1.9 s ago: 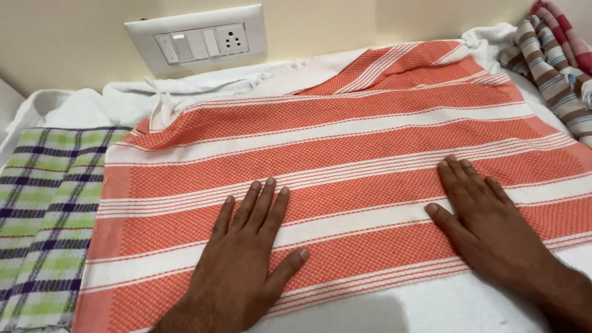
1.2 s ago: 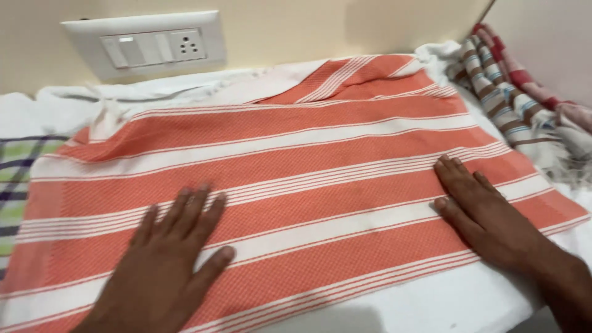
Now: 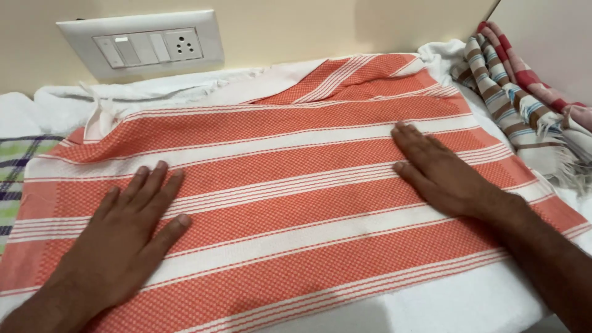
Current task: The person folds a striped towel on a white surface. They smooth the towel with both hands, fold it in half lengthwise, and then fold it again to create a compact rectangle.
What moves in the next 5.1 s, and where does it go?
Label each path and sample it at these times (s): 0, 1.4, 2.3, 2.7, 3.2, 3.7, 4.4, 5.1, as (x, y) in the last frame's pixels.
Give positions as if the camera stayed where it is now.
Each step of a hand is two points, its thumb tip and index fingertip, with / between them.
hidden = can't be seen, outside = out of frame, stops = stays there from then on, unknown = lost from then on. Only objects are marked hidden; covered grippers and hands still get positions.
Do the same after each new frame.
left hand: (185, 221)/(179, 168) (111, 180)/(71, 141) (187, 204)/(173, 157) (207, 190)/(187, 147) (227, 203)/(222, 155) (202, 201)/(184, 152) (127, 198)/(95, 151) (222, 229)/(208, 178)
right hand: (396, 167)/(393, 130) (452, 136)/(473, 122) (326, 158)/(327, 123) (291, 171)/(288, 134) (284, 185)/(275, 143) (285, 184)/(281, 139) (313, 160)/(321, 124) (300, 194)/(297, 148)

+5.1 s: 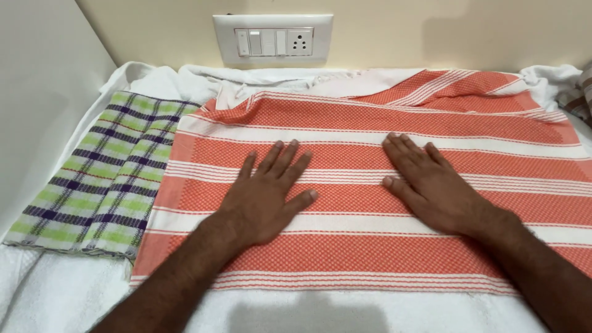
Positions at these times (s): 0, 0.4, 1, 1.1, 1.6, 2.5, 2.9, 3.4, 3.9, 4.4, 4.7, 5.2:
left hand: (316, 195)/(306, 151) (286, 173)/(265, 135) (344, 226)/(333, 174) (336, 219)/(326, 170) (317, 244)/(307, 188) (233, 233)/(218, 183) (225, 237)/(212, 181) (258, 221)/(236, 173) (313, 173)/(308, 131) (281, 143)/(272, 105) (255, 129)/(239, 94) (226, 128)/(203, 95)
right hand: (385, 182)/(385, 142) (405, 166)/(415, 135) (406, 214)/(412, 168) (411, 214)/(417, 168) (429, 236)/(431, 186) (513, 244)/(526, 203) (548, 233)/(563, 200) (537, 217)/(551, 192) (457, 176)/(457, 141) (488, 149)/(495, 125) (496, 147)/(505, 126) (522, 148)/(537, 134)

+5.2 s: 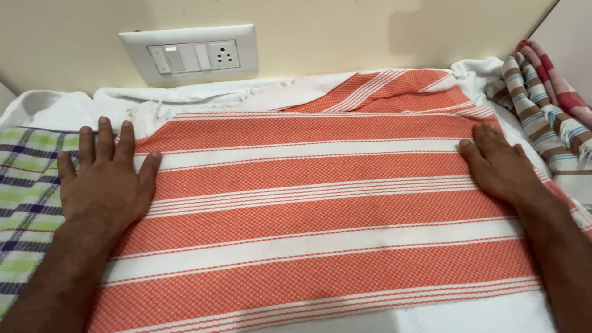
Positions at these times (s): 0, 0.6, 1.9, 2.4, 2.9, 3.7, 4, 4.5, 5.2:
left hand: (155, 158)/(125, 124) (101, 169)/(78, 168) outside (72, 306)/(58, 275) (133, 222)/(120, 186) (198, 277)/(178, 223) (174, 290)/(143, 227) (202, 294)/(182, 229) outside/(252, 265)
right hand: (463, 141)/(478, 125) (509, 147)/(523, 141) unknown

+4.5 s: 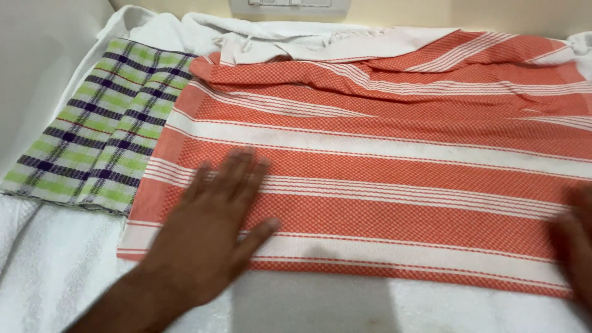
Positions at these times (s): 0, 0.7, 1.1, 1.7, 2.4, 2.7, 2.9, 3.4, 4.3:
left hand: (278, 223)/(264, 159) (326, 280)/(331, 207) (322, 214)/(324, 164) (255, 126)/(243, 92) (232, 112)/(212, 74) (286, 149)/(279, 112) (284, 146)/(278, 102) (248, 120)/(217, 84) (285, 143)/(271, 105)
right hand: (514, 223)/(517, 182) (427, 261)/(432, 200) (350, 241)/(347, 184) (366, 177)/(361, 137) (395, 159)/(413, 116) (368, 179)/(365, 133) (377, 170)/(379, 125) (398, 154)/(422, 118) (398, 155)/(414, 119)

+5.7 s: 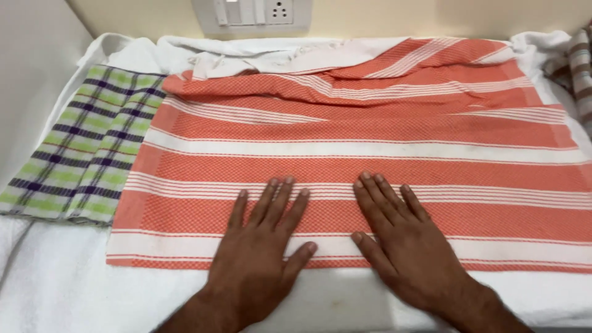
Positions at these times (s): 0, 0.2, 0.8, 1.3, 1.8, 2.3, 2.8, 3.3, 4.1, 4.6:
left hand: (312, 244)/(301, 188) (299, 246)/(287, 191) (265, 229)/(228, 190) (298, 227)/(283, 175) (260, 217)/(235, 176) (238, 210)/(206, 175) (224, 207)/(188, 173) (312, 204)/(310, 154) (252, 134)/(237, 108) (240, 130)/(208, 103)
right hand: (357, 237)/(363, 183) (382, 232)/(394, 183) (422, 236)/(448, 192) (464, 214)/(474, 177) (476, 214)/(495, 179) (493, 207)/(510, 176) (511, 204)/(533, 176) (489, 192)/(495, 159) (513, 175)/(534, 157) (517, 180)/(557, 169)

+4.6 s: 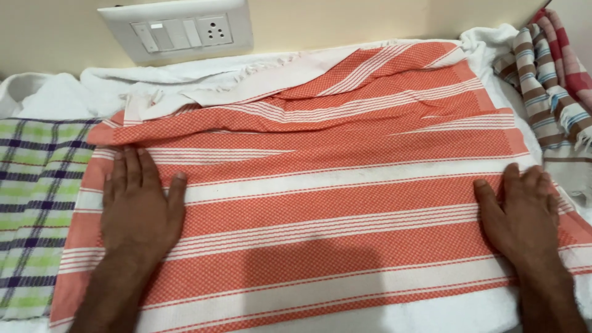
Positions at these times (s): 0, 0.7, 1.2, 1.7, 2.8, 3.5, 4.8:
orange and white striped towel: (305, 190) (305, 190) (305, 190) (300, 174) stops
left hand: (180, 177)/(141, 150) (178, 182)/(168, 151) (169, 155)/(166, 139) (200, 144)/(197, 135) (241, 131)/(231, 114) (220, 178)/(203, 127) (127, 167)/(65, 135)
right hand: (478, 183)/(515, 165) (468, 157)/(487, 130) (505, 117)/(512, 126) (436, 117)/(434, 108) (408, 87)/(409, 69) (426, 122)/(434, 93) (464, 114)/(482, 95)

